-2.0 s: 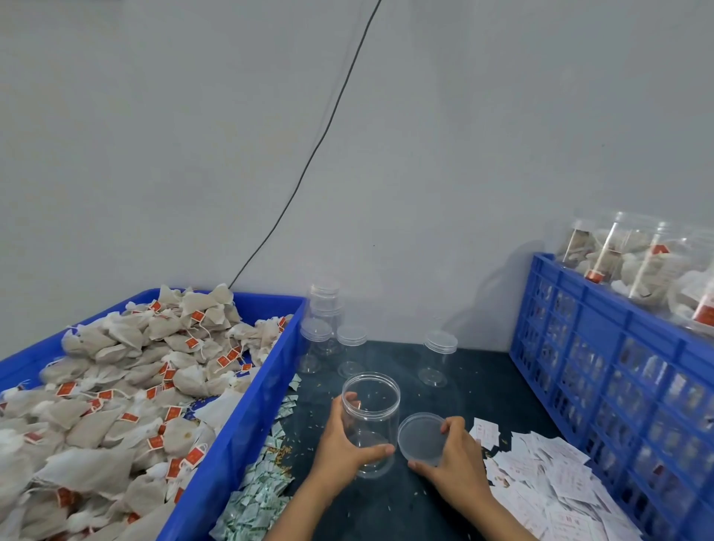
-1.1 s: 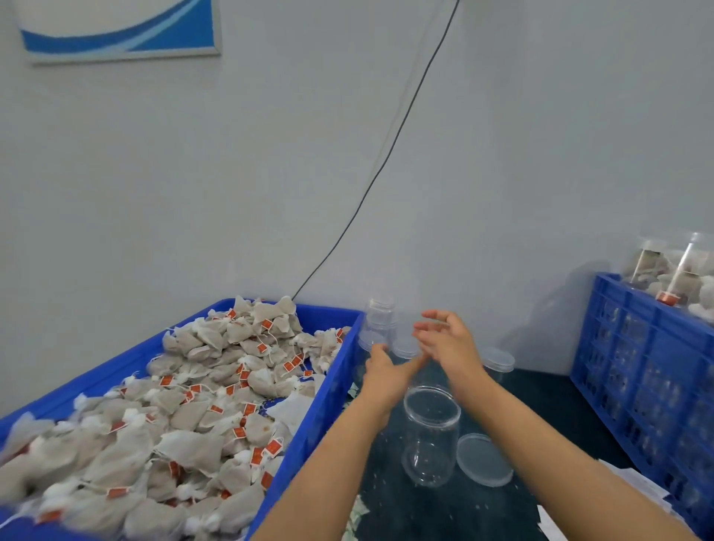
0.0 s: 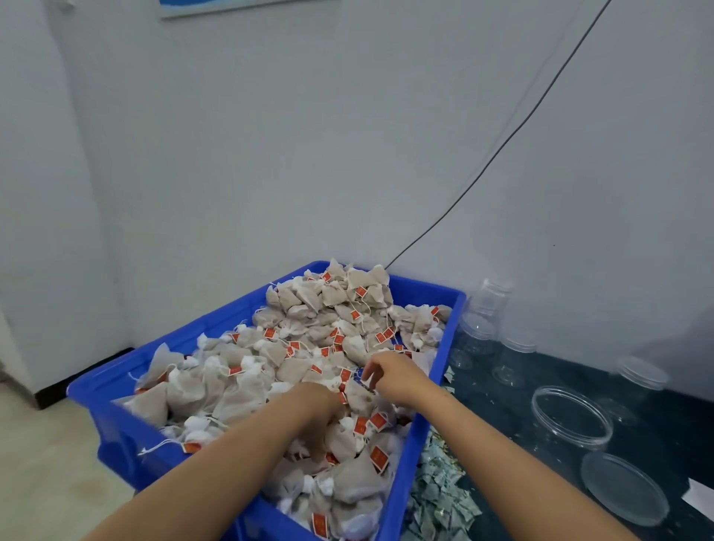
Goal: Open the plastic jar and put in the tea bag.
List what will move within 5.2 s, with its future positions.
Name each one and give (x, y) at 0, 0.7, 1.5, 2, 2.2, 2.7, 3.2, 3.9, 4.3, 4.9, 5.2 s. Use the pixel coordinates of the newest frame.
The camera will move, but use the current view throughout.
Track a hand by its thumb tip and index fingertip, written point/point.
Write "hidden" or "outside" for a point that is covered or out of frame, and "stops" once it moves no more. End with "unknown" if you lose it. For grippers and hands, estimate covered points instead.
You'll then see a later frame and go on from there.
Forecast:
bunch of tea bags: hidden (358, 392) (379, 395) (382, 367) (391, 361) (382, 373) (392, 362) (401, 376) (384, 383) (418, 366) (420, 367)
left hand: (321, 456)/(334, 423) (352, 399)/(349, 380) (368, 393)/(367, 389) (343, 355)/(356, 345) (349, 424)/(362, 391) (356, 367)/(351, 374) (353, 392)/(366, 387) (358, 345)/(352, 358) (352, 347)/(360, 342) (351, 401)/(352, 369) (360, 388)/(355, 378)
right hand: (383, 383)/(363, 378) (343, 399)/(346, 375) (389, 378)/(376, 363) (372, 360)/(382, 366) (377, 352)/(387, 353) (364, 389)/(368, 334) (377, 356)/(390, 348) (382, 375)/(383, 363) (366, 380)/(375, 375) (403, 359)/(410, 344) (403, 364)/(408, 351)

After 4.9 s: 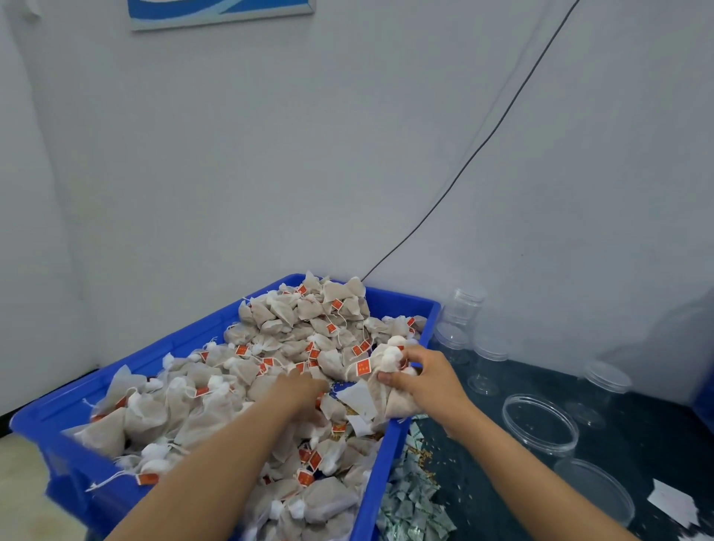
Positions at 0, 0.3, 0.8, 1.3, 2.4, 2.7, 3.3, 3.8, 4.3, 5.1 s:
bunch of tea bags: (390, 379) (392, 381) (408, 379) (504, 352) (634, 415) (620, 424) (642, 402) (615, 401) (582, 404) (602, 398)
tea bag: hidden hidden (328, 358) (415, 328) (538, 477) (538, 477) (538, 477) (538, 477) (538, 477) hidden
tea bag: hidden hidden hidden hidden hidden hidden (555, 420) (541, 448) stops
tea bag: hidden hidden hidden hidden hidden hidden hidden hidden (536, 368) (541, 476)
left hand: (325, 418)/(327, 384) (335, 404)/(330, 393) (321, 366)/(313, 363) (414, 321)/(403, 321) (538, 364)/(557, 359) (599, 378)/(603, 374) (556, 396)/(541, 393) (583, 370)/(586, 353) (551, 360)/(535, 368) (569, 357)/(571, 338)
right hand: (375, 373)/(383, 357) (374, 378)/(380, 365) (390, 366)/(399, 354) (482, 339)/(485, 333) (601, 412)/(598, 394) (592, 419)/(579, 400) (613, 390)/(617, 374) (582, 387)/(580, 374) (560, 383)/(572, 387) (580, 375)/(590, 384)

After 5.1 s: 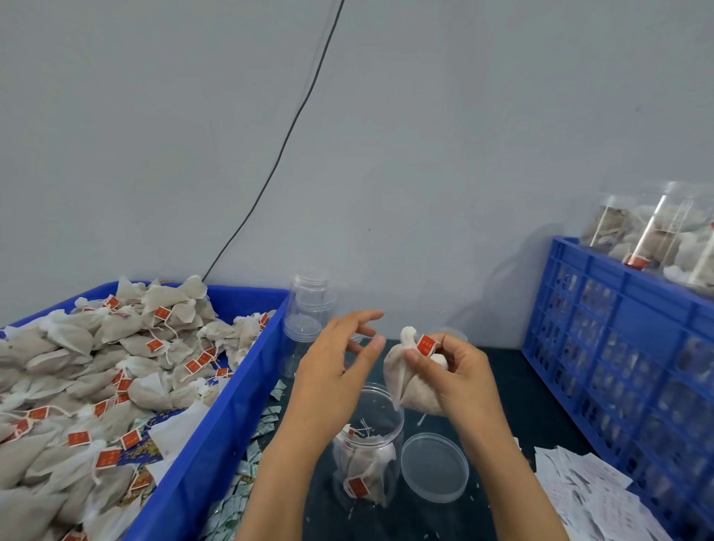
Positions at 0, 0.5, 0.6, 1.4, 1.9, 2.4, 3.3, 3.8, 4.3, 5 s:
bunch of tea bags: (414, 375) (400, 396) (412, 393) (434, 386) (429, 384) (374, 376) (369, 421) (366, 432) stops
tea bag: hidden (375, 393) (368, 389) (369, 440) (368, 444) (364, 443) hidden hidden hidden hidden
left hand: (382, 336)/(386, 313) (393, 365)/(382, 360) (385, 356)/(368, 356) (373, 416)/(369, 413) (370, 419)/(387, 426) (368, 379)/(354, 307) (351, 389)/(368, 383) (335, 379)/(360, 382) (275, 513)/(268, 486) (251, 489)/(268, 466)
right hand: (401, 351)/(410, 360) (376, 363)/(382, 365) (387, 358)/(388, 358) (419, 349)/(425, 349) (415, 353)/(422, 350) (355, 367)/(363, 356) (407, 384)/(372, 394) (434, 376)/(403, 380) (438, 367)/(411, 378) (437, 365)/(413, 377)

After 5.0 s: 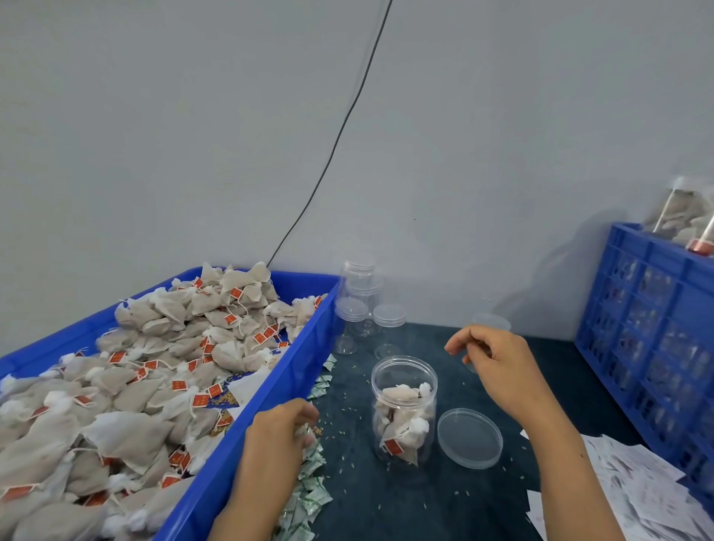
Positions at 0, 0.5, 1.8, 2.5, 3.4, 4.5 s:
clear plastic jar: (403, 413) (403, 413) (404, 405) (405, 402) (409, 400) (419, 402)
clear plastic lid: (470, 438) (470, 438) (470, 438) (470, 438) (470, 438) (437, 379)
small green sachet: (306, 429) (410, 379) hidden hidden hidden hidden
white paper label: (536, 427) (536, 427) (539, 429) (524, 378) (401, 414) (413, 410)
left hand: (306, 433)/(320, 416) (405, 362)/(412, 354) (438, 437)/(392, 375) (438, 442)/(397, 379) (444, 445)/(398, 379) (438, 447)/(407, 375)
right hand: (471, 343)/(447, 352) (490, 347)/(463, 352) (537, 439)/(544, 420) (529, 367)/(541, 391) (446, 341)/(444, 332) (416, 400)/(420, 341)

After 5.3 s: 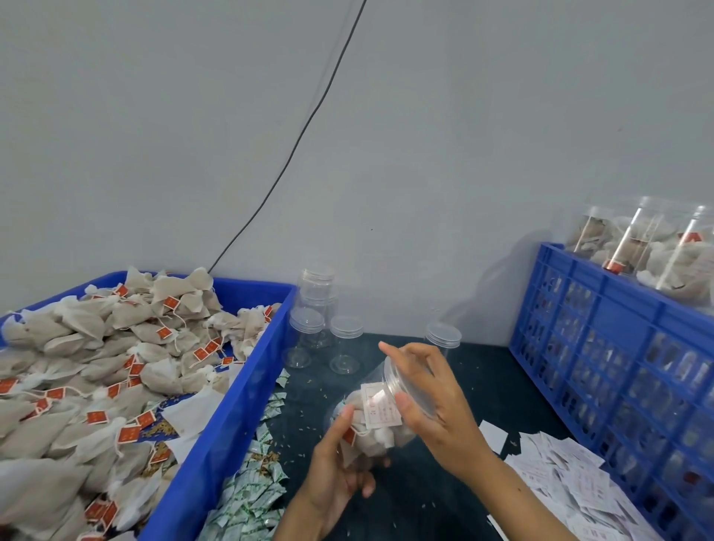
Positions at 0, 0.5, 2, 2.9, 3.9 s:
clear plastic jar: (375, 417) (368, 405) (373, 387) outside outside
clear plastic lid: (409, 390) (410, 380) (394, 347) outside outside
white paper label: (380, 405) (385, 400) (370, 375) outside outside
left hand: (367, 411)/(394, 421) (382, 430)/(354, 384) (345, 392)/(380, 386) outside/(693, 263) outside
right hand: (393, 388)/(379, 342) (390, 355)/(382, 340) (371, 413)/(394, 370) outside outside

